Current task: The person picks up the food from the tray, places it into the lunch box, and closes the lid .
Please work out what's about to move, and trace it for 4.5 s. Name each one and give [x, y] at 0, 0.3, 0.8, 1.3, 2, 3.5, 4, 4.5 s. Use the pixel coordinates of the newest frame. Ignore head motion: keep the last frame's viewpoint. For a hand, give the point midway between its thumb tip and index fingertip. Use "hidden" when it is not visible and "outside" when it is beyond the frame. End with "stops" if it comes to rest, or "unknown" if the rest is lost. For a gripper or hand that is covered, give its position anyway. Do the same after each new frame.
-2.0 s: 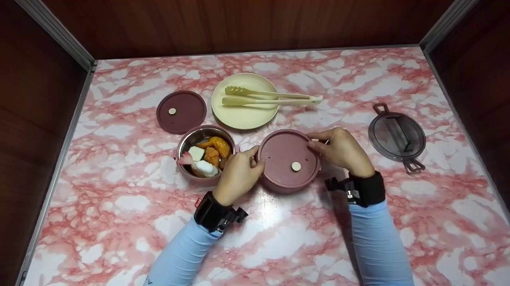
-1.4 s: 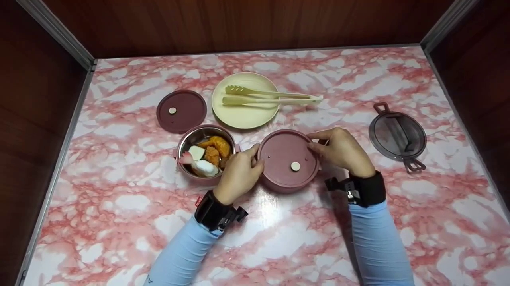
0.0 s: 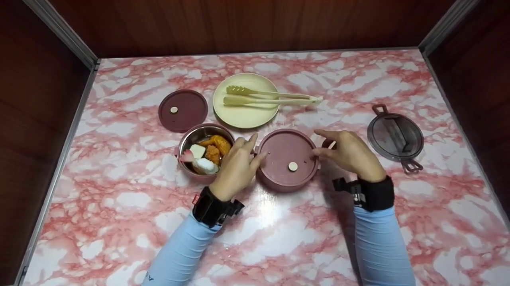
maroon inner lid with cream knob: [288, 158] [288, 158] [288, 158] [288, 158] [293, 157] [295, 147] stops
pink lunch box base bowl: [288, 164] [289, 164] [288, 164] [289, 165] [293, 163] [296, 154] [293, 153] [292, 151]
left hand: [267, 142] [275, 152] [275, 153] [275, 153] [284, 156] [286, 146] [275, 142] [168, 96]
right hand: [314, 141] [308, 154] [308, 155] [308, 154] [313, 137] [313, 138] [317, 137] [317, 136]

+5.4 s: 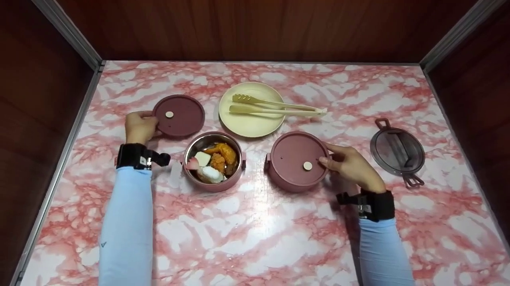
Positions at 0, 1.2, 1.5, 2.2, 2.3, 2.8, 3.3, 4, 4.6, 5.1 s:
maroon inner lid with cream knob: [178, 116] [224, 141] [213, 150] [213, 157] stops
left hand: [160, 114] [200, 124] [191, 135] [193, 146] [194, 147] [194, 147] [193, 147] [204, 136] [208, 138] [203, 155]
right hand: [322, 148] [255, 131] [245, 138] [241, 146] [242, 146] [242, 146] [241, 148] [231, 138] [230, 142] [232, 151]

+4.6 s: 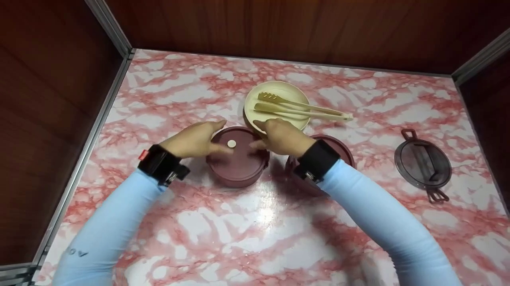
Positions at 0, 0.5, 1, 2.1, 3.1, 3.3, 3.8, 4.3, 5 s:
maroon inner lid with cream knob: [237, 154] [236, 154] [236, 154] [236, 154] [237, 154] [237, 154] [236, 156] [249, 136] [326, 138]
pink steel-lined lunch box bowl with food: [237, 160] [237, 160] [237, 160] [237, 160] [238, 160] [238, 160] [237, 162] [254, 144] [337, 150]
left hand: [234, 134] [228, 150] [230, 149] [229, 153] [216, 148] [216, 149] [215, 152] [219, 131] [299, 133]
right hand: [255, 139] [256, 149] [255, 149] [253, 149] [269, 148] [270, 151] [269, 155] [289, 140] [357, 144]

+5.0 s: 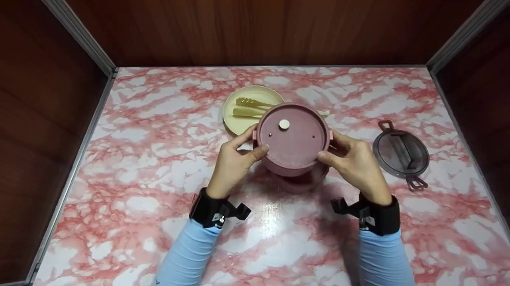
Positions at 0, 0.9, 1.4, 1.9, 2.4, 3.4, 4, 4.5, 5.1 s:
maroon inner lid with cream knob: [292, 136] [306, 146] stops
pink steel-lined lunch box bowl with food: [292, 145] [304, 155] stops
left hand: [266, 133] [286, 142] [282, 140] [281, 140] [282, 140] [284, 146] [281, 148] [270, 151] [274, 160]
right hand: [324, 139] [331, 150] [333, 148] [334, 145] [334, 149] [333, 157] [337, 155] [344, 155] [339, 163]

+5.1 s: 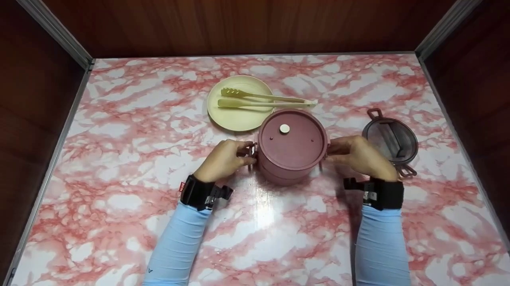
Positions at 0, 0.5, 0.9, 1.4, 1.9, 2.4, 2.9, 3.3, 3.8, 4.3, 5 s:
left hand: [260, 152] [259, 149] [262, 129] [271, 138] [270, 142] [271, 139] [272, 139] [272, 140] [271, 142] [278, 146] [280, 148]
right hand: [327, 153] [326, 150] [331, 133] [322, 136] [321, 137] [323, 136] [323, 137] [323, 139] [322, 136] [382, 119] [400, 115]

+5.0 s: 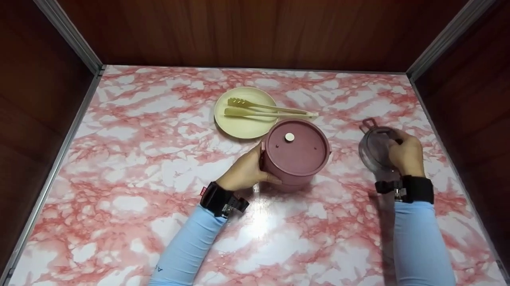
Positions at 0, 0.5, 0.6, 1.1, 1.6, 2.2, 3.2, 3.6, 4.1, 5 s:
smoky transparent lid with clasps: [385, 149] [352, 129] [335, 133] [299, 144] stops
left hand: [285, 155] [286, 155] [286, 155] [284, 158] [285, 159] [285, 160] [286, 159] [286, 159] [276, 155] [273, 139]
right hand: [395, 129] [349, 107] [329, 113] [288, 129] [284, 132] [285, 131] [285, 134] [285, 134] [291, 130] [327, 136]

